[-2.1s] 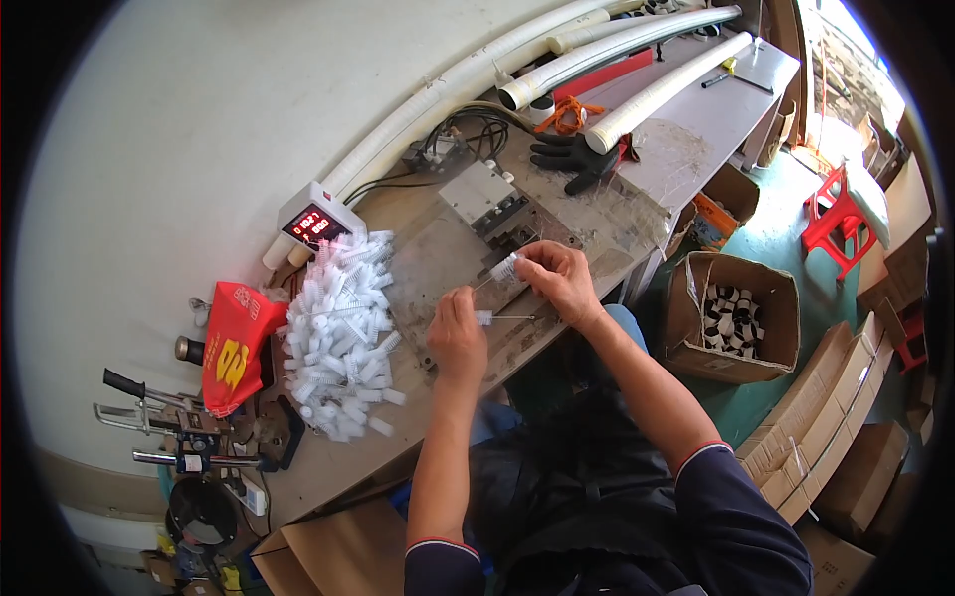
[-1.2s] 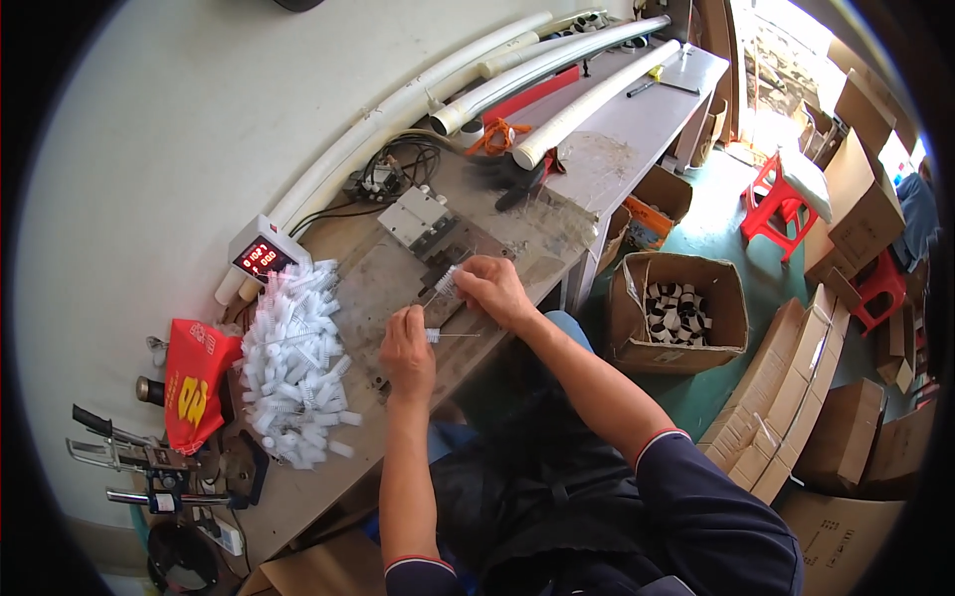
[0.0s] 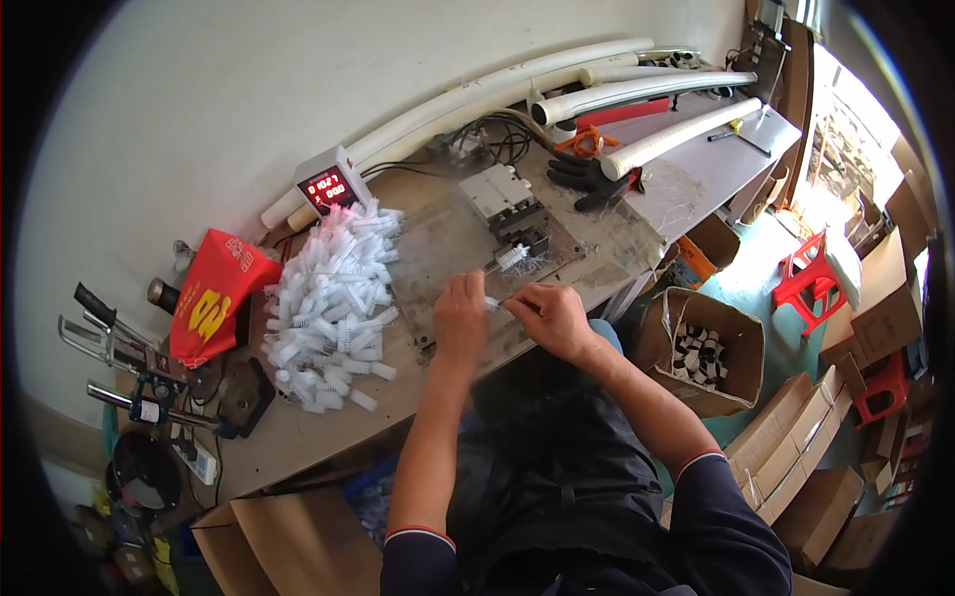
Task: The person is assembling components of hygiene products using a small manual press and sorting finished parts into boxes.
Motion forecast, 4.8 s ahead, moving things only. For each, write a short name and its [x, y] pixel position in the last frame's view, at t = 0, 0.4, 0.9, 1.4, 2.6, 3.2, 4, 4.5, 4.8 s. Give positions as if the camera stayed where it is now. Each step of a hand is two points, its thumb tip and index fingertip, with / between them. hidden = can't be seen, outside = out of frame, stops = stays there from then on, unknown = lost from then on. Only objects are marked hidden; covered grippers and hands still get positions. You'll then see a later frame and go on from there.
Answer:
white bristle brush on wire stem: [512, 258] [475, 238] [466, 238] [472, 241] [498, 269] [503, 288] [239, 564] hidden hidden
white bristle brush on wire stem: [491, 304] [522, 279] [530, 251] [535, 248] [510, 265] [511, 286] [240, 562] hidden hidden
left hand: [476, 293]/[478, 275] [458, 280]/[456, 270] [451, 273]/[446, 268] [451, 275]/[445, 269] [466, 294]/[466, 290] [471, 311]/[471, 305] [244, 587]/[232, 585] [330, 403]/[307, 378] [311, 387]/[305, 375]
right hand: [508, 305]/[515, 302] [537, 298]/[542, 297] [541, 265]/[546, 267] [536, 260]/[546, 265] [534, 255]/[535, 248] [520, 300]/[515, 288] stops

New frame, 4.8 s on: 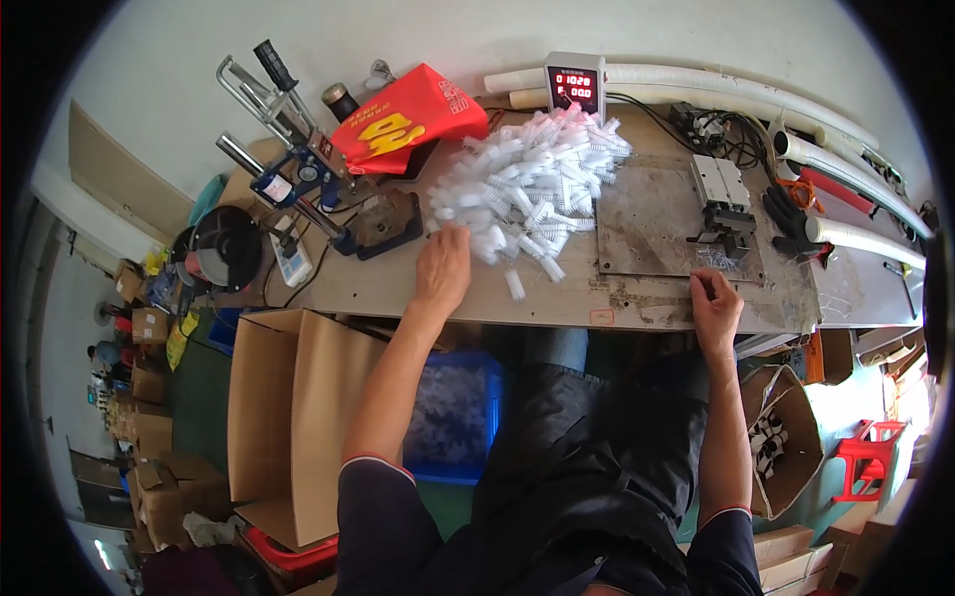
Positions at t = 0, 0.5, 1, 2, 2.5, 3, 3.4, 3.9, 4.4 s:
bunch of white bristle brushes: [466, 226] [445, 185] [430, 183] [631, 196] [631, 199] [631, 195] [658, 205] [723, 234] [714, 237]
left hand: [463, 248]/[465, 235] [442, 206]/[436, 190] [444, 191]/[443, 180] [637, 220]/[639, 200] [634, 223]/[635, 219] [631, 223]/[626, 209] [649, 227]/[645, 217] [700, 248]/[699, 236] [694, 254]/[692, 243]
right hand: [697, 279]/[698, 274] [695, 278]/[697, 273] [549, 233]/[553, 224] [727, 275]/[727, 278] [727, 272]/[726, 275] [728, 264]/[728, 268] [728, 260]/[729, 268] [722, 257]/[723, 265] [703, 254]/[700, 256]

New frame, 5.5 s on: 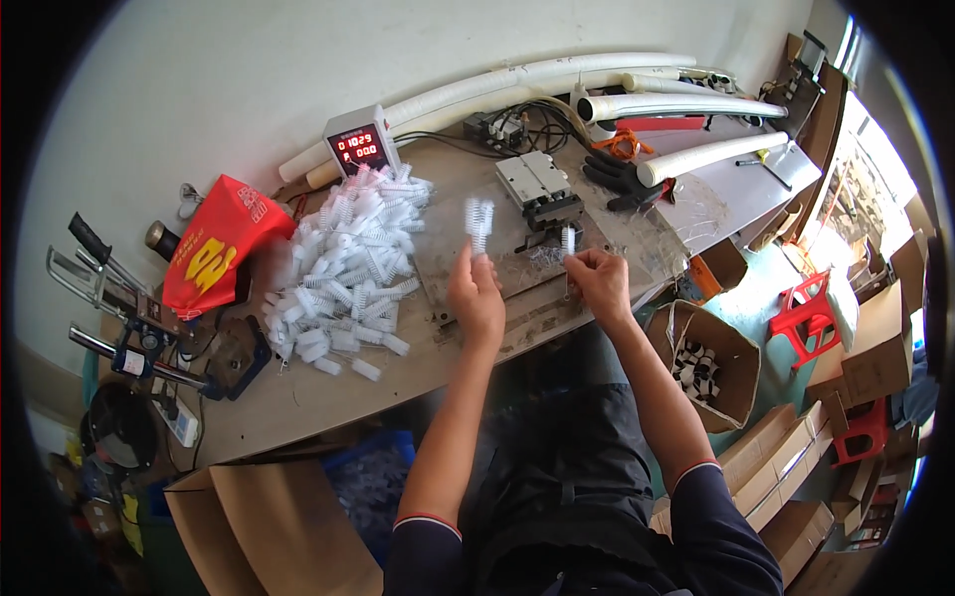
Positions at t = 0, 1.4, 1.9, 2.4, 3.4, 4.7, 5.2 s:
bunch of white bristle brushes: [479, 221] [490, 232] [509, 231] [541, 229] [528, 245] [192, 530] hidden
left hand: [481, 255]/[480, 241] [485, 257]/[473, 247] [498, 257]/[490, 246] [523, 251]/[518, 247] [515, 272]/[510, 268] [206, 538]/[207, 532] [235, 511]/[237, 502]
right hand: [568, 260]/[569, 272] [559, 249]/[565, 255] [559, 246]/[565, 252] [557, 244]/[563, 252] [555, 246]/[549, 248] [576, 231]/[572, 236] [567, 237]/[564, 241]

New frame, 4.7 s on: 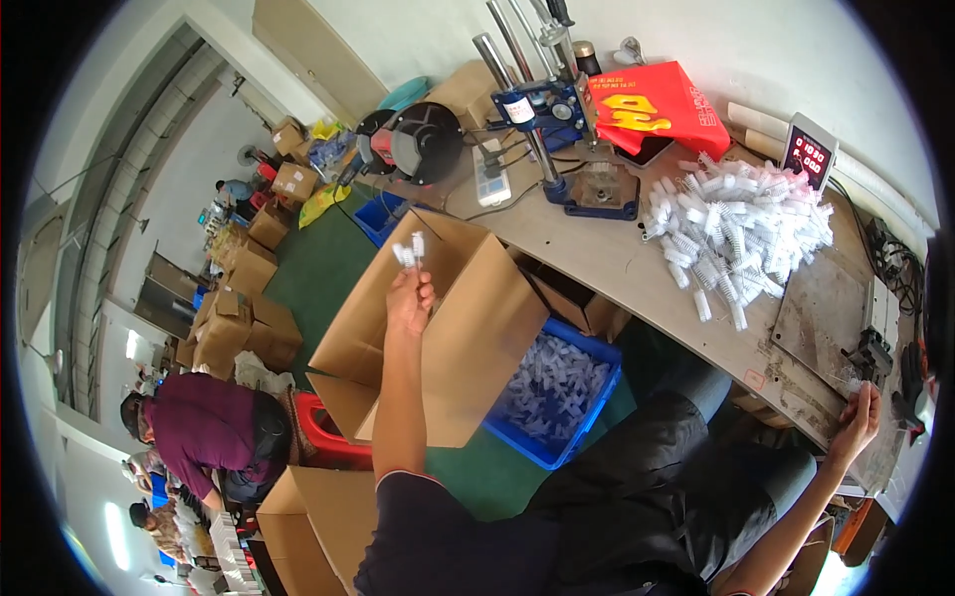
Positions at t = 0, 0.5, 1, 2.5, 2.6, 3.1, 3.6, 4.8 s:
white bristle brush on wire stem: hidden [473, 253] hidden [561, 184] [547, 192] [546, 191] [587, 208] [591, 202]
left hand: [414, 266]/[420, 263] [472, 276]/[480, 273] [727, 255]/[734, 233] [566, 193]/[566, 190] [547, 203]/[547, 199] [549, 201]/[551, 200] [580, 218]/[583, 213] [589, 209]/[586, 203]
right hand: [868, 386]/[862, 386] [863, 382]/[858, 382] [836, 379]/[833, 376] [628, 152]/[628, 137] [618, 177]/[623, 169] [618, 199]/[624, 192] [630, 75]/[635, 73] [687, 87]/[685, 79]

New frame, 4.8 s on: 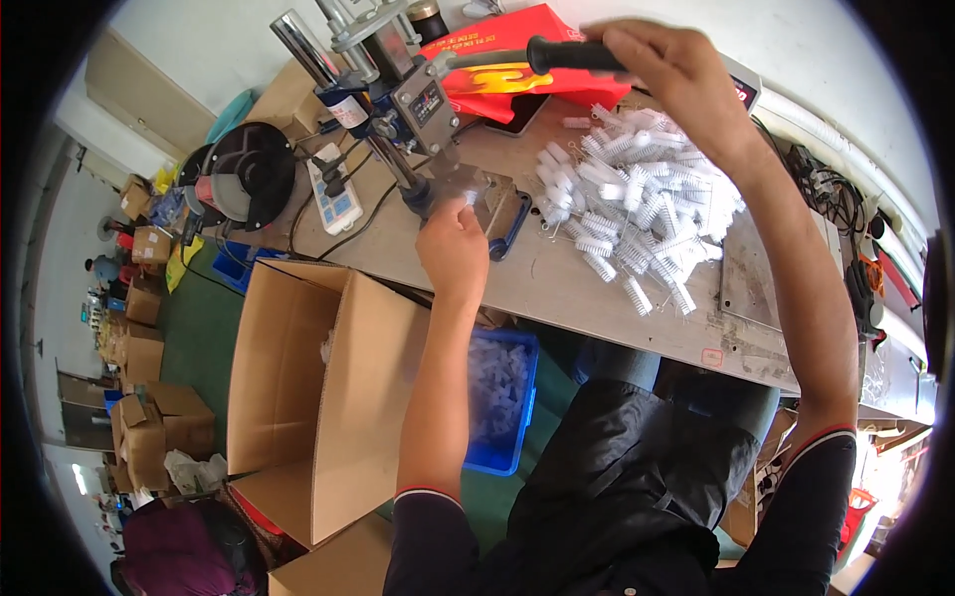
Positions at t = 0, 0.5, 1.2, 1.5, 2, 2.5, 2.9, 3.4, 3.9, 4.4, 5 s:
white bristle brush on wire stem: [469, 198] [466, 202] [458, 201] [458, 200] [414, 248] [317, 302] hidden hidden hidden hidden hidden
white bristle brush on wire stem: hidden hidden hidden hidden hidden hidden hidden [637, 297] [750, 300] [766, 328] [809, 314]
left hand: [469, 208]/[463, 200] [464, 206]/[461, 200] [455, 209]/[454, 202] [457, 209]/[456, 202] [408, 258]/[412, 244] [319, 311]/[326, 303] [308, 347]/[291, 334] [638, 299]/[644, 283] [742, 300]/[752, 284] [765, 314]/[770, 315] [766, 291]/[769, 285]
right hand: [610, 33]/[596, 22] [585, 150]/[585, 122] [579, 153]/[578, 128] [571, 152]/[573, 136] [703, 137]/[702, 115] [697, 270]/[695, 261] [700, 264]/[710, 252] [747, 277]/[749, 277] [762, 339]/[766, 341] [764, 347]/[767, 347] [808, 337]/[805, 338]

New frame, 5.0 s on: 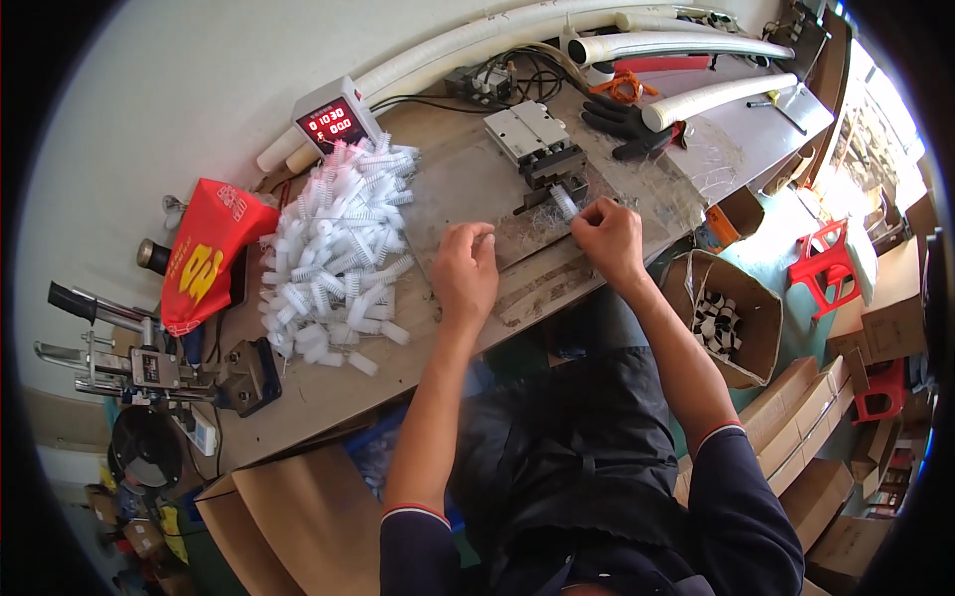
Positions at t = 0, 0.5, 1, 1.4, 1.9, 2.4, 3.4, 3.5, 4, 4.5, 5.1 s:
white bristle brush on wire stem: [564, 201] [565, 198] [566, 195] [574, 194] [552, 194] [536, 211] [531, 220] [500, 236] [334, 330] [345, 272] [342, 267]
white bristle brush on wire stem: hidden hidden hidden hidden hidden hidden [391, 334] [391, 334] [391, 334] [396, 330] [395, 361]
left hand: [488, 236]/[485, 229] [492, 238]/[490, 232] [489, 237]/[489, 231] [489, 238]/[484, 232] [527, 214]/[513, 207] [501, 233]/[507, 222] [512, 243]/[511, 235] [488, 258]/[484, 248] [336, 347]/[328, 340] [349, 290]/[344, 286] [345, 288]/[344, 285]
right hand: [580, 221]/[583, 222] [578, 217]/[584, 218] [576, 212]/[585, 216] [573, 199]/[584, 212] [568, 199]/[579, 212] [569, 201]/[572, 204] [554, 211]/[548, 203] [554, 213]/[549, 202] [427, 320]/[391, 325] [424, 313]/[403, 318] [431, 330]/[411, 333]

